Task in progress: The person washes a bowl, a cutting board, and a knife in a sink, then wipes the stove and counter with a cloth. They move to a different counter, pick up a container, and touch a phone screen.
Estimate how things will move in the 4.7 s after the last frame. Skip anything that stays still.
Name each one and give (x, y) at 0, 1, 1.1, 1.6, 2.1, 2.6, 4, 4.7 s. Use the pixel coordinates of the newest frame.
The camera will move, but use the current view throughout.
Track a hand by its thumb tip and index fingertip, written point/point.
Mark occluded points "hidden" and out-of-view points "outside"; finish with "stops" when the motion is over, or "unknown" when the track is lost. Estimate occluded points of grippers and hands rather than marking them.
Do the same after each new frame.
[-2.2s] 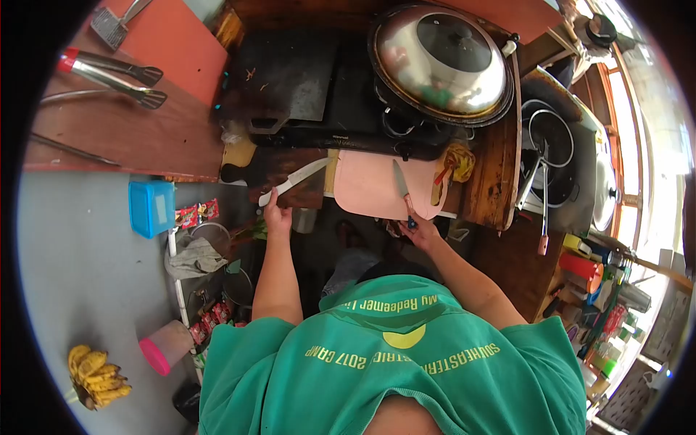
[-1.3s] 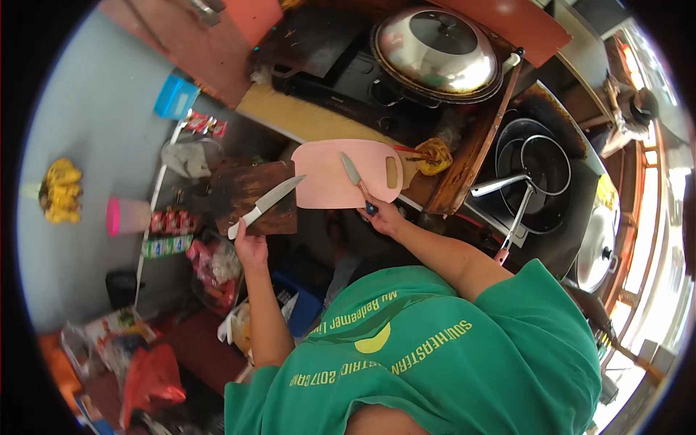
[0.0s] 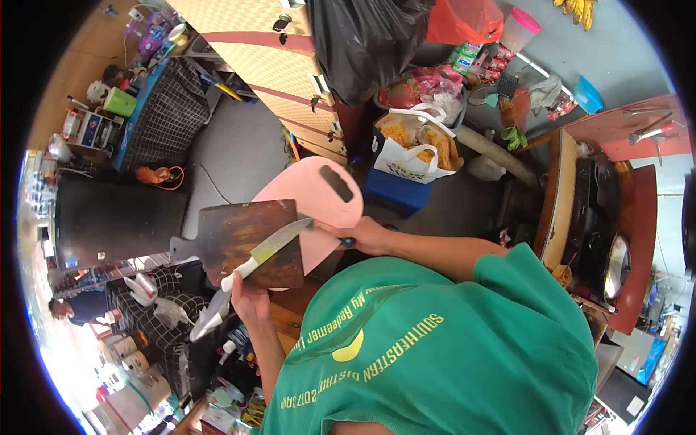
dark wooden cutting board: (248, 241) (152, 143) (148, 133) (153, 89) (198, 55) (219, 47) (207, 26) (207, 26)
pink plastic cutting board: (313, 201) (183, 119) (182, 110) (197, 76) (234, 58) (221, 39) stops
large white-handled knife: (264, 251) (158, 142) (153, 133) (154, 90) (197, 57) (218, 47) (223, 54) (223, 54)
small pink-handled knife: (331, 232) (148, 114) (148, 106) (155, 69) (203, 60) (212, 44) (222, 51) (222, 49)
round white plastic tub: (177, 36) (177, 36) (177, 36) (177, 36) (177, 36) (177, 36) (180, 32) (208, 31)
worn yellow sponge: hidden hidden hidden hidden hidden (184, 38) (179, 30) (205, 28)
left hand: (235, 273)/(237, 262) (147, 160)/(148, 159) (143, 149)/(144, 147) (142, 99)/(144, 98) (187, 56)/(187, 57) (211, 45)/(214, 47) (176, 34)/(177, 33) (200, 29)/(199, 33)
right hand: (334, 229)/(326, 219) (172, 117)/(172, 115) (170, 110)/(170, 108) (168, 79)/(170, 76) (205, 57)/(206, 59) (211, 51)/(213, 54) (223, 56)/(227, 57) (211, 30)/(217, 32)

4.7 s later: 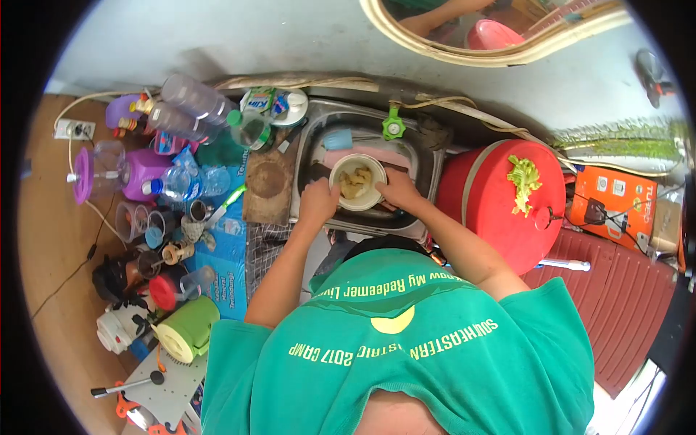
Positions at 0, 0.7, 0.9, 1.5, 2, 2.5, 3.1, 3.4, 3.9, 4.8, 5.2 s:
round white plastic tub: (358, 182) (380, 150) (381, 153) (380, 163) (380, 163) (382, 161) (382, 176) (393, 175) (380, 178) (375, 166) (375, 166)
worn yellow sponge: (356, 182) hidden hidden hidden hidden hidden (333, 175) (328, 181) (360, 181) (376, 166) (376, 166)
green plastic soap bottle: (250, 130) (250, 130) (250, 130) (250, 130) (250, 130) (250, 130) (250, 130) (250, 130) (250, 130) (254, 128) (253, 145)
green bottle cap: (234, 117) (234, 117) (234, 117) (234, 117) (234, 117) (234, 117) (234, 117) (234, 117) (234, 117) (234, 118) (229, 136)
left hand: (340, 182)/(331, 184) (394, 116)/(397, 129) (378, 152)/(380, 145) (384, 160)/(377, 155) (386, 167)/(378, 159) (380, 165)/(376, 161) (337, 173)/(335, 167) (334, 177)/(329, 177) (352, 163)/(356, 169) (278, 128)/(247, 119) (276, 143)/(247, 133)
right hand: (374, 185)/(380, 182) (386, 153)/(387, 156) (386, 156)/(387, 157) (392, 163)/(395, 162) (393, 165)/(395, 166) (389, 166)/(393, 167) (381, 178)/(396, 181) (376, 184)/(391, 182) (390, 182)/(400, 185) (404, 166)/(409, 170) (385, 127)/(409, 123)

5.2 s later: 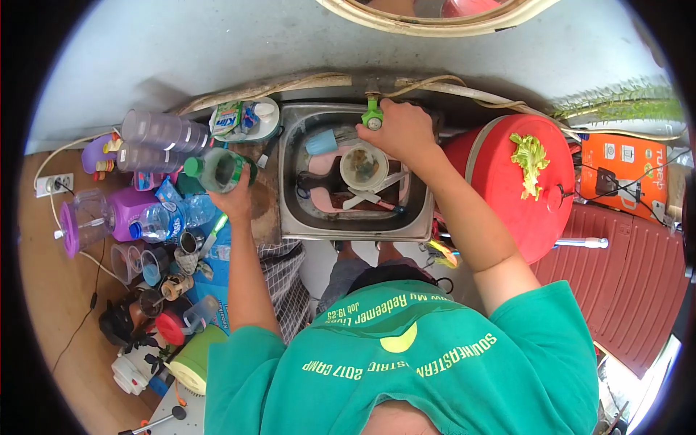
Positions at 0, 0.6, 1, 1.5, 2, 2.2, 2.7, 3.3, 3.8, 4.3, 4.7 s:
green plastic soap bottle: (221, 171) (293, 205) (340, 205) (354, 213) (350, 210) (342, 212) (333, 214) (335, 206) (331, 206) (337, 200) (337, 197)
green bottle cap: (193, 166) (278, 202) (321, 199) (394, 196) (392, 193) (411, 154) (409, 149) (407, 145) (425, 193) (421, 197) (419, 192)
left hand: (248, 162)/(216, 157) (315, 212)/(285, 191) (342, 220)/(325, 185) (351, 233)/(347, 193) (346, 232)/(342, 189) (340, 235)/(338, 191) (335, 238)/(327, 199) (336, 232)/(327, 197) (333, 226)/(325, 196) (339, 221)/(330, 193) (339, 217)/(330, 190)
right hand: (363, 124)/(391, 115) (360, 128)/(389, 122) (355, 174)/(388, 184) (387, 200)/(393, 182) (396, 198)/(380, 189) (404, 168)/(392, 161) (369, 103)/(374, 129) (387, 116)/(382, 134) (410, 180)/(409, 185) (405, 187)/(407, 192) (408, 176)/(400, 190)

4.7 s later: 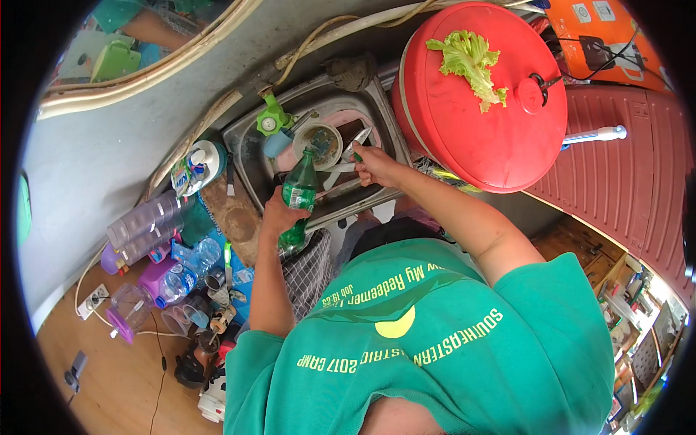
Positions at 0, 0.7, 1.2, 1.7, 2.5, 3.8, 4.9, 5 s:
green plastic soap bottle: (298, 192) (295, 187) (291, 191) (240, 216) (204, 202) (182, 231) (189, 213) (189, 213)
green bottle cap: (358, 158) (335, 143) (287, 167) (198, 232) (152, 228) (174, 221) (163, 227) (163, 227)
left hand: (307, 211)/(290, 189) (305, 206)/(287, 183) (298, 208)/(278, 177) (241, 239)/(214, 213) (203, 219)/(173, 218) (168, 231)/(157, 225) (325, 145)/(331, 135) (327, 145)/(331, 136)
right hand: (353, 140)/(352, 157) (328, 147)/(331, 141) (299, 171)/(282, 156) (216, 226)/(204, 222) (165, 238)/(163, 225) (180, 236)/(170, 217) (334, 149)/(346, 151) (334, 147)/(343, 146)

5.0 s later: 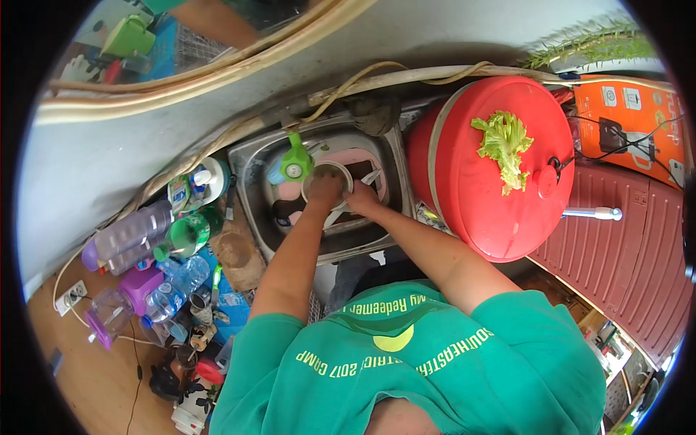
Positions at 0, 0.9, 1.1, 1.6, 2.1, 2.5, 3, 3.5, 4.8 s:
large white-handled knife: (365, 181) (365, 181) (365, 181) (365, 181) (365, 181) (365, 181) (365, 181) (360, 187) (361, 207)
small pink-handled knife: (348, 211) (348, 211) (348, 211) (348, 211) (348, 211) (353, 208) (353, 189) (354, 191) (352, 210)
round white plastic tub: (327, 185) (290, 214) (261, 233) (230, 263) (228, 257) (223, 263) stops
worn yellow sponge: hidden hidden (264, 235) (247, 250) (232, 265) (221, 276) (219, 277) (217, 278) (206, 281)
left hand: (335, 184)/(340, 175) (295, 213)/(292, 207) (265, 229)/(263, 224) (233, 259)/(232, 258) (230, 252)/(232, 250) (225, 266)/(225, 258) (238, 257)/(234, 253) (230, 266)/(219, 256) (212, 270)/(205, 262)
right hand: (343, 188)/(351, 187) (305, 210)/(308, 208) (277, 230)/(280, 228) (240, 259)/(243, 256) (252, 261)/(258, 253) (360, 210)/(366, 202) (348, 203)/(360, 202) (332, 204)/(351, 202) (349, 234)/(354, 229)

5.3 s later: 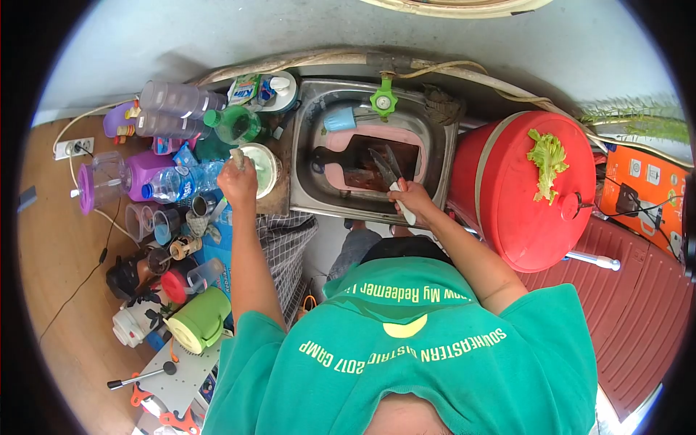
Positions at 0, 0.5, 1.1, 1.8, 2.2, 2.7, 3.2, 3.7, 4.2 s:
large white-handled knife: (394, 185) (391, 177) (404, 169) (390, 162) (385, 169) (391, 162) (387, 165) (381, 147) (390, 160)
small pink-handled knife: (398, 174) (409, 172) (422, 150) (406, 147) (402, 159) (399, 157) (395, 158) (390, 146) (380, 134)
worn yellow sponge: (238, 159) (393, 155) (388, 128) (363, 124) (333, 116) (386, 146) (366, 140) (402, 161) (388, 146)
left hand: (245, 153)/(242, 157) (379, 158)/(377, 150) (382, 128)/(382, 122) (369, 122)/(375, 121) (338, 109)/(341, 112) (380, 151)/(378, 146) (369, 146)/(365, 145) (391, 159)/(386, 159) (389, 140)/(378, 147)
right hand: (388, 194)/(392, 191) (391, 181)/(392, 176) (400, 172)/(403, 167) (389, 169)/(391, 166) (389, 184)/(389, 181) (404, 168)/(406, 166) (399, 176)/(408, 167) (386, 180)/(398, 179) (401, 148)/(383, 166)

